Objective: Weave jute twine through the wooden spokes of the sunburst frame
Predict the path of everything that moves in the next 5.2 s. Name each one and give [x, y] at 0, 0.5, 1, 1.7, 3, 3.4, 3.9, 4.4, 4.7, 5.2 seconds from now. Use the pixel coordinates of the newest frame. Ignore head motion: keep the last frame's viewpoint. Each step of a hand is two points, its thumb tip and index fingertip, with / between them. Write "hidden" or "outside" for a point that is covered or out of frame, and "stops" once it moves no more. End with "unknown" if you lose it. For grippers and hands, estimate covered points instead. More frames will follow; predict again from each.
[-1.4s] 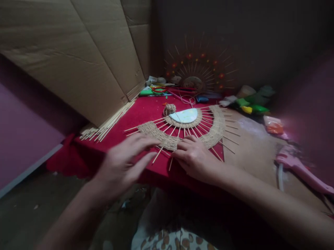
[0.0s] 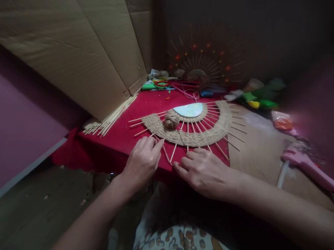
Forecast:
ball of jute twine: [171, 123] [171, 123] [170, 124] [154, 96] stops
left hand: [160, 149]/[164, 141] [159, 149]/[164, 140] [159, 149]/[162, 143] [158, 149]/[160, 143] [174, 150]/[176, 142] [189, 153]/[188, 149] [184, 152]/[185, 147] [186, 153]/[187, 149] [185, 155]/[187, 152] [182, 155]/[184, 148]
right hand: [181, 171]/[179, 168] [184, 170]/[181, 168] [188, 128]/[184, 129] [198, 135]/[200, 139] [209, 158]/[199, 156] [209, 157]/[202, 158] [211, 168]/[206, 170] [211, 175]/[208, 179] [210, 177]/[207, 181] [214, 146]/[211, 149]

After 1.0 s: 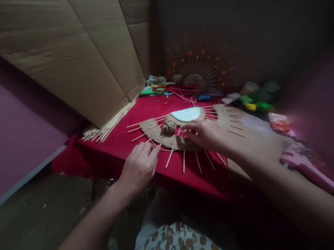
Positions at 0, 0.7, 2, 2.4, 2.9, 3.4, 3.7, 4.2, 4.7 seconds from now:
half-woven sunburst frame with pale center: [185, 128] [185, 129] [190, 129] stops
ball of jute twine: [169, 128] [152, 101] stops
left hand: [157, 154]/[160, 148] [156, 154]/[158, 148] [171, 155]/[174, 147] [187, 157]/[186, 153] [182, 157]/[183, 151] [184, 158]/[185, 153] [183, 159]/[185, 156] [180, 159]/[182, 153] [180, 158]/[182, 152]
right hand: [186, 132]/[182, 133] [196, 139]/[198, 143] [207, 162]/[197, 160] [207, 161]/[200, 162] [209, 172]/[205, 174] [210, 179]/[207, 183] [208, 181]/[206, 185] [212, 150]/[209, 153] [214, 152]/[212, 156]

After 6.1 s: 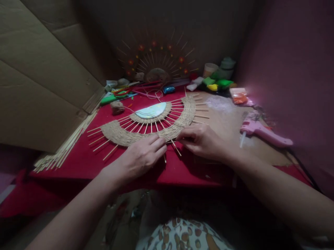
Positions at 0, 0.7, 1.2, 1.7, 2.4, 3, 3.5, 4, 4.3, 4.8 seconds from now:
left hand: [163, 151]/[164, 150] [159, 149]/[164, 146] [158, 150]/[161, 151] [166, 138]/[163, 143] [171, 135]/[169, 140] [166, 133]/[163, 138] [167, 135]/[164, 139] [164, 139]/[162, 143] [165, 140]/[159, 144] [175, 133]/[172, 135]
right hand: [183, 141]/[178, 143] [188, 157]/[192, 162] [185, 132]/[186, 135] [182, 135]/[183, 139] [193, 134]/[189, 137] [203, 141]/[199, 146] [200, 129]/[201, 134] [190, 125]/[187, 126] [188, 128]/[186, 131] [189, 127]/[187, 129]

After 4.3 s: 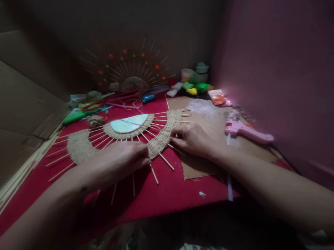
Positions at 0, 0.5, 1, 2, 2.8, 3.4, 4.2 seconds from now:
left hand: [149, 158]/[143, 163] [160, 147]/[157, 149] [156, 147]/[154, 150] [145, 148]/[143, 152] [144, 148]/[142, 152] [148, 150]/[146, 154] [167, 143]/[169, 141]
right hand: [173, 139]/[172, 142] [174, 137]/[173, 139] [188, 140]/[185, 145] [188, 149]/[193, 156] [192, 149]/[190, 157] [181, 127]/[179, 131] [176, 132]/[174, 134]

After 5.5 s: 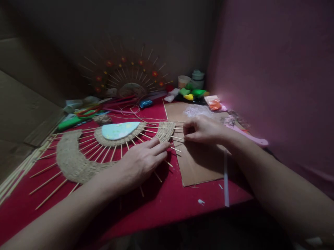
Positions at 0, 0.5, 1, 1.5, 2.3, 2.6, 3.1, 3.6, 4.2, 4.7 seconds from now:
left hand: [163, 157]/[166, 157] [164, 156]/[166, 158] [162, 159]/[164, 160] [161, 157]/[165, 160] [169, 149]/[171, 146] [167, 145]/[170, 142] [167, 146]/[170, 143] [167, 147]/[169, 145] [169, 151]/[169, 155] [179, 132]/[177, 135]
right hand: [190, 137]/[187, 140] [192, 140]/[191, 144] [180, 128]/[179, 131] [176, 132]/[176, 134] [186, 128]/[184, 130] [195, 128]/[189, 131] [190, 134]/[187, 134] [187, 131]/[189, 135] [177, 125]/[176, 126] [175, 127]/[174, 128]

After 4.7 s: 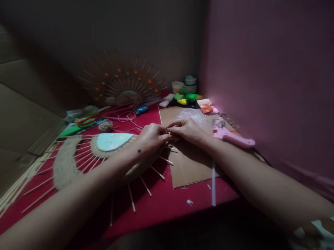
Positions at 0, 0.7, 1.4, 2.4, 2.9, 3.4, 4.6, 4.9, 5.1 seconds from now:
left hand: [171, 136]/[169, 139] [168, 135]/[165, 139] [176, 146]/[171, 149] [185, 165]/[184, 172] [176, 156]/[176, 162] [183, 161]/[188, 165] [142, 173]/[147, 176] [146, 185]/[150, 192] [148, 182]/[152, 189]
right hand: [167, 131]/[165, 133] [170, 138]/[175, 143] [171, 141]/[176, 144] [172, 141]/[175, 144] [173, 142]/[176, 144] [173, 142]/[175, 145] [170, 141]/[172, 144] [170, 140]/[173, 143] [171, 138]/[171, 140]

